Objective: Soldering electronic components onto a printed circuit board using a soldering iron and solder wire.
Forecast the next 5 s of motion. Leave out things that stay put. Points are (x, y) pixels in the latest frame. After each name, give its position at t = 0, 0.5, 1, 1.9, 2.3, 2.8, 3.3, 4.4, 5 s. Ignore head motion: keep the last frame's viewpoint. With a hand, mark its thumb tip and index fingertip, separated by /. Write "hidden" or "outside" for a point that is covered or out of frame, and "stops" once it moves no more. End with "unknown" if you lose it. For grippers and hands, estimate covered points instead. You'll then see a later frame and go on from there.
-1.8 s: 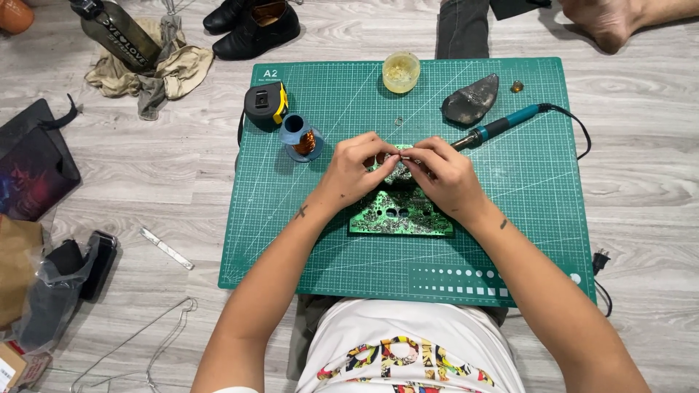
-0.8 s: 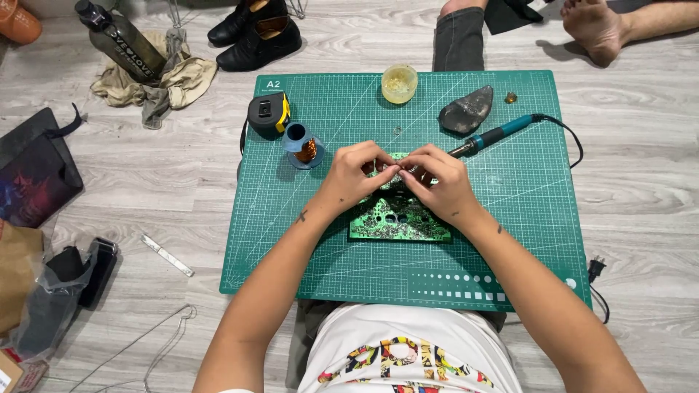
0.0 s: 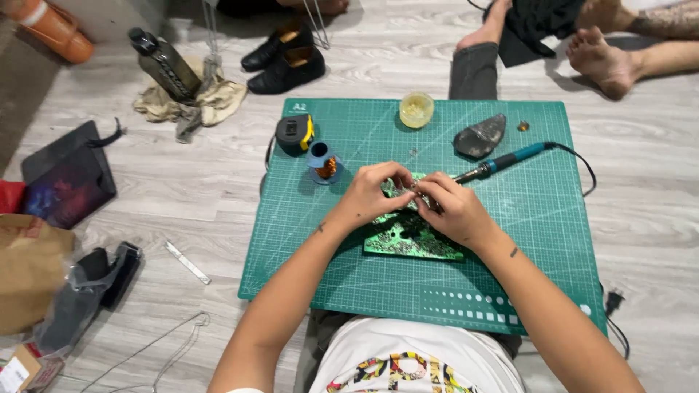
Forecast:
thin piece of solder wire: (414, 191) (412, 192) (409, 191) (379, 164) (328, 171) (289, 176) (301, 186) (397, 179) (416, 189)
left hand: (411, 193)/(410, 183) (413, 195)/(409, 186) (410, 193)/(407, 184) (377, 166)/(378, 161) (322, 162)/(323, 157) (285, 171)/(284, 165) (293, 178)/(294, 174) (392, 177)/(397, 175) (406, 191)/(407, 192)
right hand: (420, 194)/(414, 187) (417, 198)/(412, 189) (416, 196)/(406, 190) (373, 193)/(363, 169) (333, 193)/(323, 189) (305, 199)/(298, 195) (316, 208)/(307, 207) (398, 188)/(388, 189) (422, 191)/(420, 189)

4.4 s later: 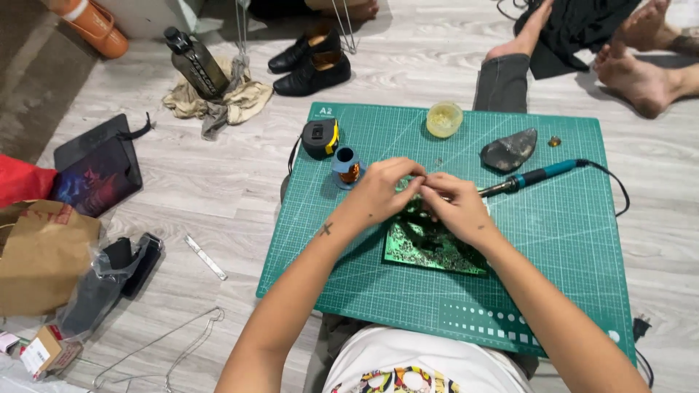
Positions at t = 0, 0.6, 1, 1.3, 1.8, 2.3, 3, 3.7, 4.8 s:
thin piece of solder wire: (423, 181) (441, 193) (438, 195) (436, 194) (436, 194) (436, 187) stops
left hand: (419, 179)/(424, 177) (432, 193)/(433, 195) (429, 193)/(432, 192) (430, 194)/(433, 193) (430, 197)/(433, 197) (425, 184)/(428, 186) (430, 193)/(435, 191) (431, 185)/(433, 187) (431, 186)/(435, 187)
right hand: (423, 191)/(413, 191) (447, 195)/(445, 193) (442, 202)/(441, 203) (441, 197)/(445, 195) (440, 195)/(439, 194) (442, 197)/(440, 197) (444, 190)/(442, 189) (444, 188)/(445, 182) (444, 192)/(442, 191)

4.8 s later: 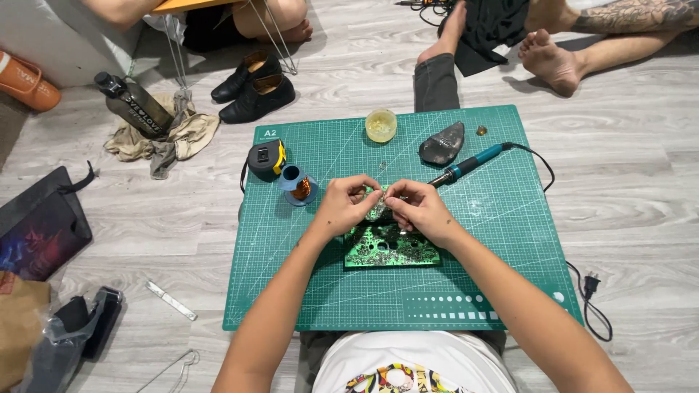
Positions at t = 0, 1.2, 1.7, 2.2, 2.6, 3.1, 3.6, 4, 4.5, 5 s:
teal and black soldering iron: (454, 171) (454, 171) (454, 171) (455, 178) (454, 176) (467, 155) (465, 158) stops
thin piece of solder wire: (384, 193) (382, 198) (381, 196) (375, 194) (375, 195) (374, 192) (375, 191) (369, 191) (360, 191) (366, 192)
left hand: (376, 196)/(379, 196) (375, 200)/(381, 201) (376, 199)/(379, 200) (369, 194)/(372, 195) (366, 196)/(373, 195) (366, 196)/(371, 193) (367, 192)/(372, 192) (360, 192)/(367, 190) (353, 193)/(355, 192) (358, 194)/(362, 192)
right hand: (390, 200)/(388, 198) (388, 203)/(385, 202) (389, 200)/(385, 199) (466, 187)/(460, 168) (462, 182)/(458, 166) (468, 152)/(482, 137) (472, 143)/(491, 145) (470, 145)/(490, 146) (476, 143)/(491, 148) (469, 145)/(483, 147)

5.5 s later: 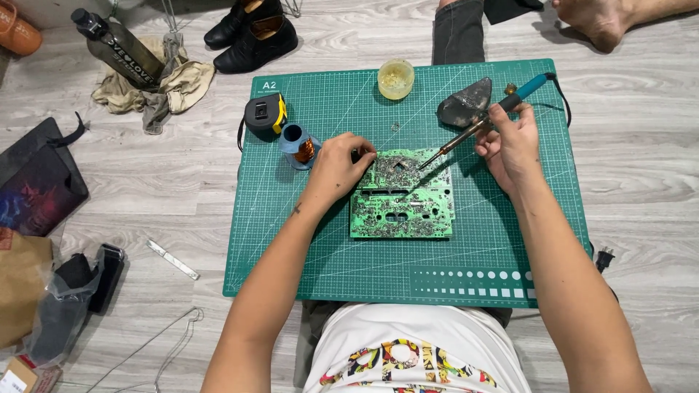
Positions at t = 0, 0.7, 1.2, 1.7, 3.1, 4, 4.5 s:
thin piece of solder wire: (377, 155) (378, 155) (377, 155) (379, 149) (386, 153) (388, 152) (392, 154)
left hand: (369, 156)/(373, 155) (369, 157)/(373, 155) (368, 157)/(372, 156) (366, 161)/(369, 160) (374, 154)/(379, 153) (378, 154)/(381, 153) (383, 153)/(386, 152)
right hand: (496, 103)/(511, 106) (494, 104)/(509, 107) (492, 105)/(508, 106) (479, 112)/(494, 105) (467, 120)/(466, 122) (472, 117)/(472, 120) (478, 114)/(477, 120)

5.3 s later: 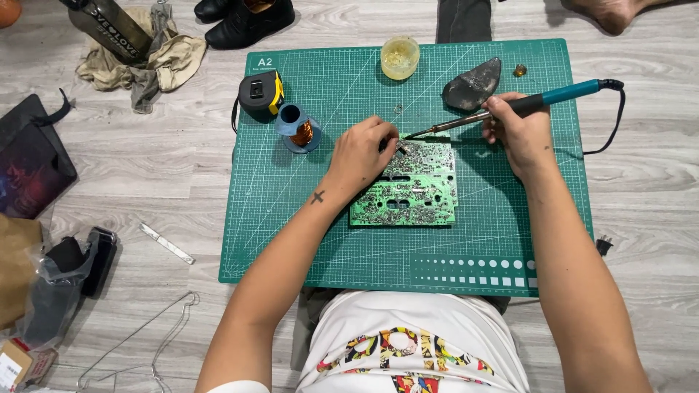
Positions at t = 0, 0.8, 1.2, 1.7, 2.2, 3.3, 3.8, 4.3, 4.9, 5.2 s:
thin piece of solder wire: (400, 139) (401, 145) (401, 145) (401, 145) (402, 152) (402, 153) (403, 154) (400, 149) (392, 145) (391, 146)
left hand: (391, 139)/(393, 138) (394, 146)/(397, 145) (394, 147)/(398, 145) (394, 147)/(398, 145) (395, 152)/(398, 150) (396, 155)/(400, 153) (396, 155)/(399, 154) (391, 152)/(394, 150) (382, 147)/(385, 145) (382, 146)/(383, 145)

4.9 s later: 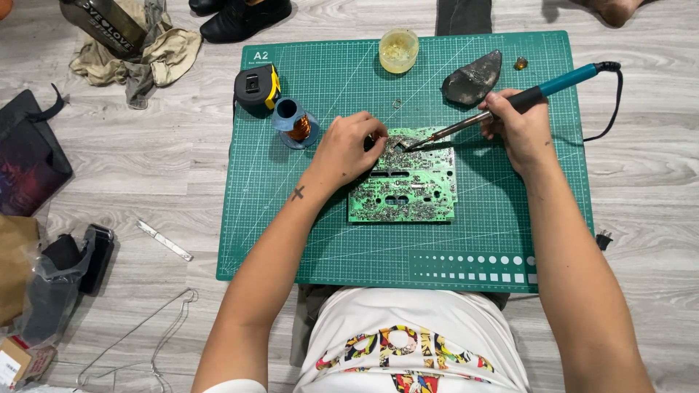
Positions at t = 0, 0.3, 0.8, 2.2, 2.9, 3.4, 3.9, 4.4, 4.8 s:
teal and black soldering iron: (501, 110) (495, 111) (491, 111) (490, 112) (490, 113) (486, 113) (472, 119) stops
thin piece of solder wire: (392, 139) (391, 140) (390, 142) (390, 144) (385, 140) (375, 134) stops
left hand: (382, 141)/(385, 138) (381, 139)/(383, 139) (381, 141)/(381, 142) (380, 145)/(383, 144) (374, 140)/(378, 140) (364, 135)/(368, 134) (362, 140)/(366, 140) stops
right hand: (490, 93)/(489, 105) (483, 96)/(482, 106) (479, 99)/(476, 106) (476, 99)/(473, 105) (475, 100)/(472, 106) (472, 103)/(469, 103) (453, 124)/(455, 111) (456, 120)/(456, 111) (458, 117)/(457, 112)

